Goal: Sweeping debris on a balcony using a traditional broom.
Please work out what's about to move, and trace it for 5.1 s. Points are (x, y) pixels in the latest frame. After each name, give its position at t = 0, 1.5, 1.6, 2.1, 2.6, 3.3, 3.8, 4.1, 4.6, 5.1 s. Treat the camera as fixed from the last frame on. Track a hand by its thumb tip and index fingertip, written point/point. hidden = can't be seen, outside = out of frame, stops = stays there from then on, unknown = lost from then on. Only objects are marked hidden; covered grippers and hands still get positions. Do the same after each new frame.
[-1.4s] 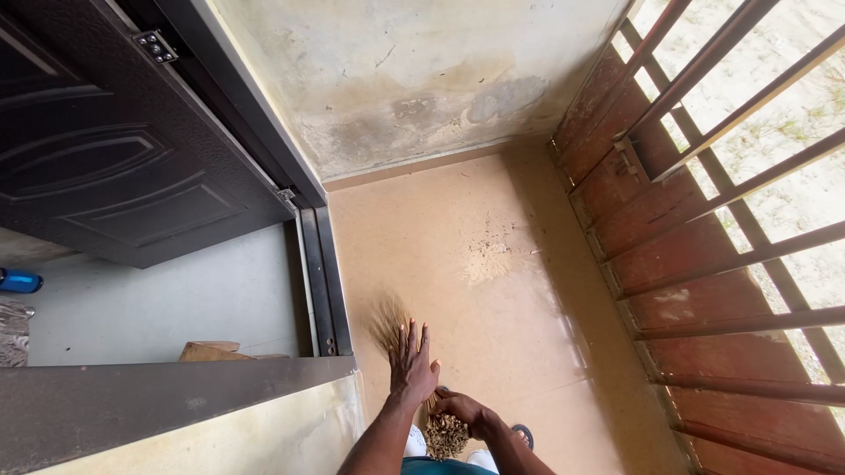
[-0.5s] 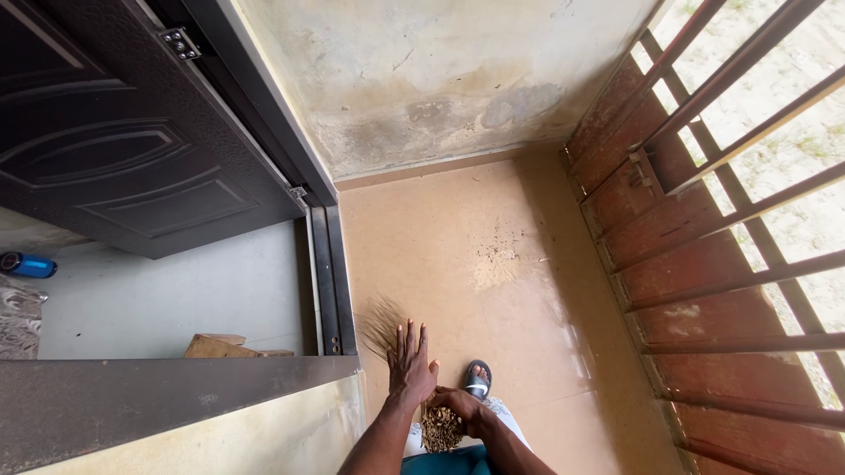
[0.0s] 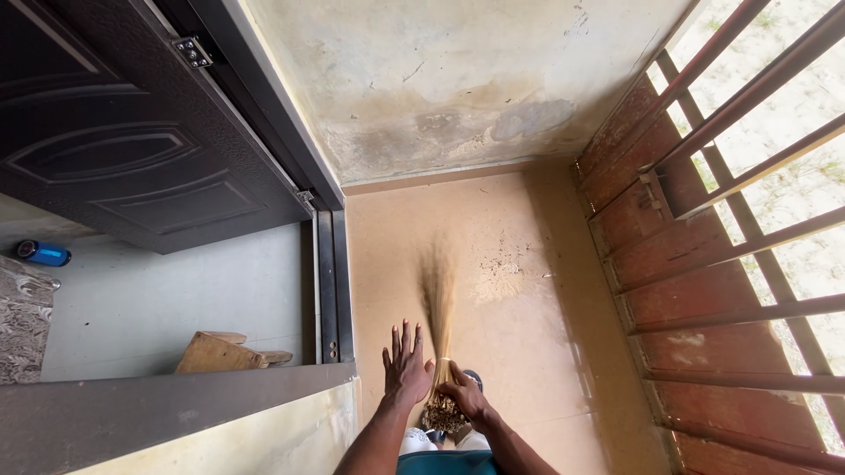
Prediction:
straw hand broom: (441, 346) (466, 332) (455, 328) (453, 340) (429, 315) (445, 305) (424, 343) (456, 298) (407, 345) (441, 290)
left hand: (433, 362)/(416, 322) (437, 349)/(418, 313) (437, 347)/(418, 310) (439, 335)/(421, 298) (433, 318)/(416, 279) (419, 312)/(402, 275) (419, 307)/(403, 272) (414, 300)/(399, 264) (412, 294)/(396, 258) (409, 291)/(393, 255)
right hand: (444, 385)/(442, 368) (484, 384)/(457, 373) (459, 364)/(447, 370) (457, 367)/(451, 370) (432, 350)/(441, 332) (441, 347)/(441, 331) (433, 354)/(428, 358) (450, 326)/(445, 327) (415, 344)/(406, 350) (430, 322)/(435, 319)

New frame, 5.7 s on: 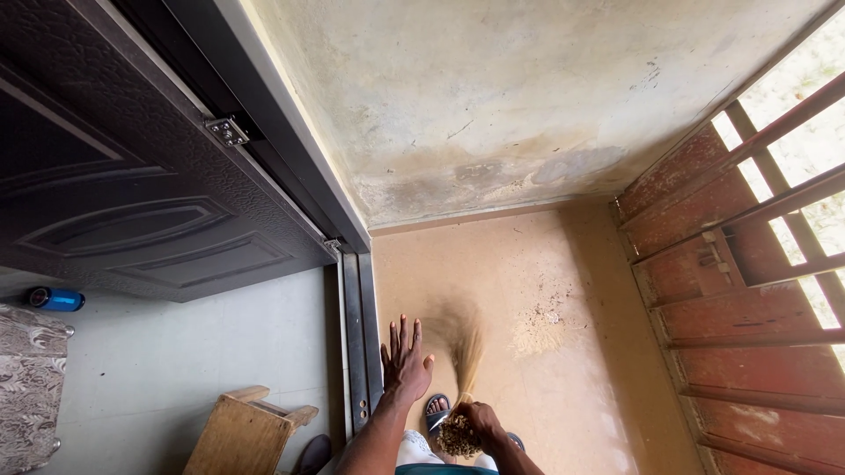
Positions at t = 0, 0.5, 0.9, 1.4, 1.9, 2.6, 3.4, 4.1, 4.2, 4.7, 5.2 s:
straw hand broom: (466, 376) (422, 398) (469, 365) (425, 399) (468, 332) (477, 332) (445, 338) (411, 304) (423, 302) (395, 301) (425, 297)
left hand: (432, 358)/(414, 318) (435, 352)/(417, 311) (432, 351)/(416, 311) (435, 346)/(414, 307) (437, 336)/(415, 300) (432, 331)/(408, 296) (428, 321)/(408, 287) (407, 303)/(384, 271) (401, 301)/(376, 268) (385, 294)/(362, 261) (383, 288)/(361, 258)
right hand: (461, 427)/(455, 408) (420, 403)/(418, 399) (456, 400)/(453, 402) (440, 413)/(426, 398) (464, 376)/(459, 368) (467, 361)/(462, 364) (455, 388)/(451, 370) (419, 318)/(411, 329) (424, 317)/(413, 326) (400, 327)/(395, 328) (413, 328)/(418, 323)

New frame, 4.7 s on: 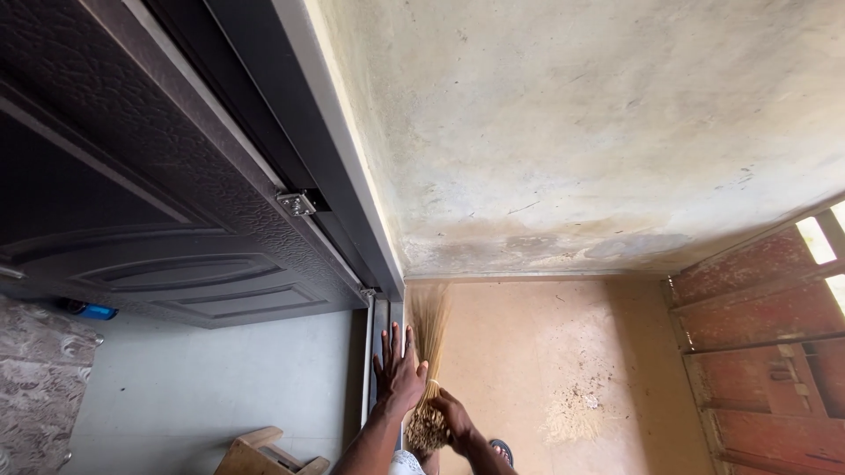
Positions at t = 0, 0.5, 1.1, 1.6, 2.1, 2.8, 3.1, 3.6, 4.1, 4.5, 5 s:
straw hand broom: (430, 367) (462, 367) (453, 365) (432, 360) (420, 348) (426, 346) (473, 372) (431, 398) (458, 357) (487, 372) (470, 364)
left hand: (425, 365)/(406, 325) (423, 358)/(404, 321) (418, 353)/(396, 317) (423, 348)/(402, 313) (422, 347)/(400, 311) (430, 344)/(411, 307) (432, 345)/(415, 307) (438, 345)/(421, 307) (443, 343)/(429, 305) (440, 347)/(429, 308) (458, 347)/(450, 305)
right hand: (434, 399)/(426, 396) (447, 402)/(451, 393) (440, 390)/(437, 392) (434, 378)/(424, 385) (420, 385)/(416, 388) (429, 390)/(433, 381) (457, 395)/(454, 400) (432, 390)/(426, 397) (456, 387)/(450, 386) (472, 391)/(462, 397) (466, 382)/(454, 387)

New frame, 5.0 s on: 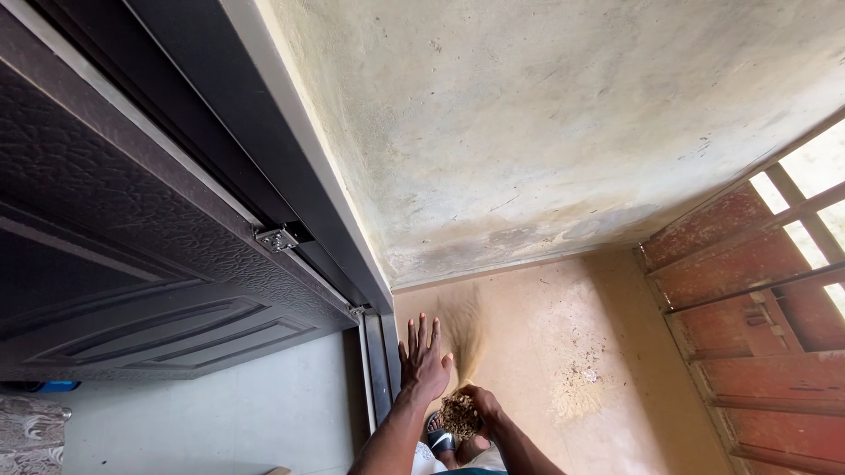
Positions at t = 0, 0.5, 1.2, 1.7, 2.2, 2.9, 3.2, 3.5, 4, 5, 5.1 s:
straw hand broom: (463, 369) (464, 349) (468, 347) (488, 351) (510, 361) (511, 364) (477, 348) (503, 373) (462, 363) (481, 374) (476, 367)
left hand: (450, 357)/(434, 317) (465, 347)/(451, 307) (473, 353)/(458, 312) (475, 349)/(459, 310) (476, 346)/(460, 307) (480, 345)/(466, 307) (479, 346)/(465, 307) (473, 346)/(460, 307) (461, 346)/(452, 306) (436, 354)/(425, 314) (438, 354)/(426, 315)
right hand: (463, 389)/(452, 396) (459, 378)/(445, 381) (467, 375)/(452, 382) (477, 372)/(465, 376) (495, 380)/(487, 386) (497, 383)/(490, 384) (476, 376)/(466, 378) (489, 388)/(475, 394) (462, 383)/(452, 392) (478, 394)/(467, 399) (474, 392)/(466, 394)

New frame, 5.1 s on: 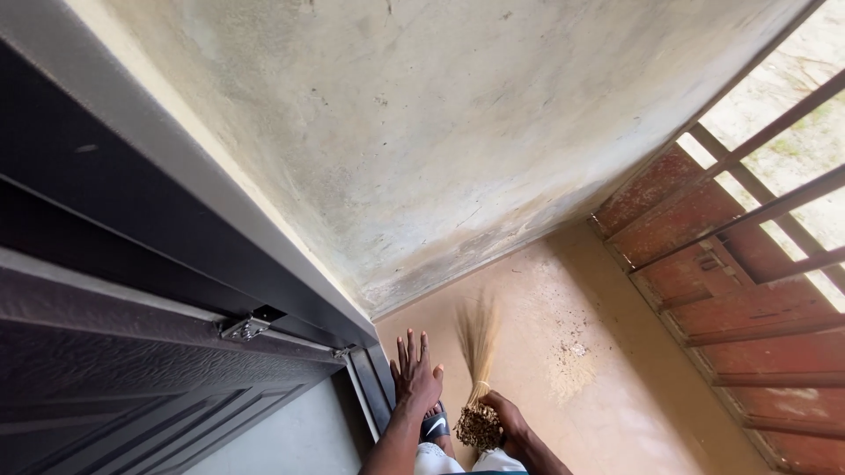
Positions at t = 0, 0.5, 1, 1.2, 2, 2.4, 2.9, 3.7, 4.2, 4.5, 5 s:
straw hand broom: (479, 372) (484, 378) (466, 385) (502, 395) (506, 399) (470, 389) (514, 392) (518, 385) (498, 405) (515, 377) (476, 392)
left hand: (440, 368)/(421, 332) (437, 364)/(418, 329) (442, 372)/(421, 337) (446, 375)/(425, 339) (463, 383)/(442, 345) (470, 387)/(447, 350) (475, 391)/(453, 353) (477, 395)/(457, 355) (476, 390)/(458, 349) (466, 378)/(449, 338) (455, 366)/(442, 325)
right hand: (483, 397)/(475, 400) (484, 394)/(472, 405) (479, 411)/(470, 423) (496, 415)/(486, 423) (494, 426)/(486, 431) (482, 434)/(476, 422) (510, 425)/(501, 420) (517, 422)/(514, 409) (502, 431)/(492, 440) (509, 409)/(502, 399) (476, 418)/(465, 425)

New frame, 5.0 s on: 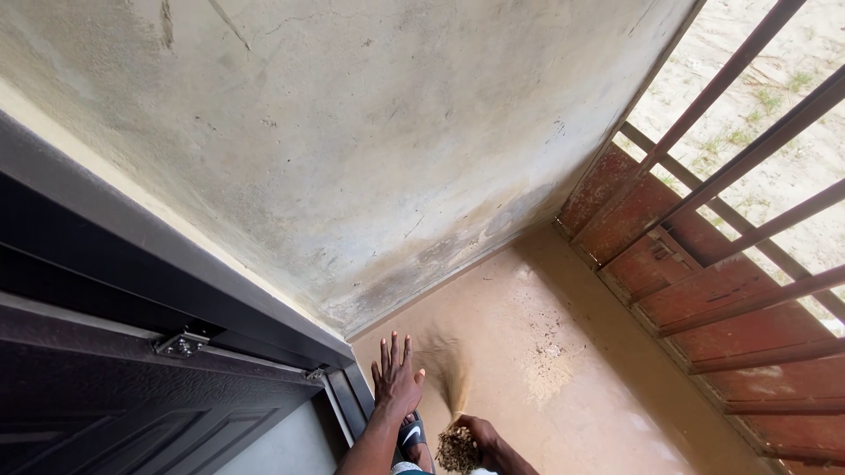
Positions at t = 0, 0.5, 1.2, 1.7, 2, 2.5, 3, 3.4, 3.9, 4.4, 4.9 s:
straw hand broom: (454, 397) (446, 374) (458, 366) (463, 387) (455, 364) (470, 389) (441, 376) (465, 352) (475, 355) (461, 354) (466, 332)
left hand: (422, 372)/(406, 334) (416, 372)/(403, 333) (414, 362)/(405, 322) (413, 362)/(406, 322) (409, 365)/(401, 325) (420, 368)/(413, 328) (421, 360)/(415, 320) (428, 348)/(422, 309) (450, 331)/(445, 293) (465, 319)/(467, 282) (459, 317)/(469, 283)
right hand: (456, 423)/(447, 432) (444, 408)/(439, 403) (448, 398)/(453, 388) (453, 407)/(446, 413) (446, 396)/(447, 388) (454, 406)/(448, 409) (436, 409)/(434, 404) (449, 384)/(447, 383) (463, 380)/(459, 380) (452, 375)/(445, 381) (444, 358)/(448, 357)

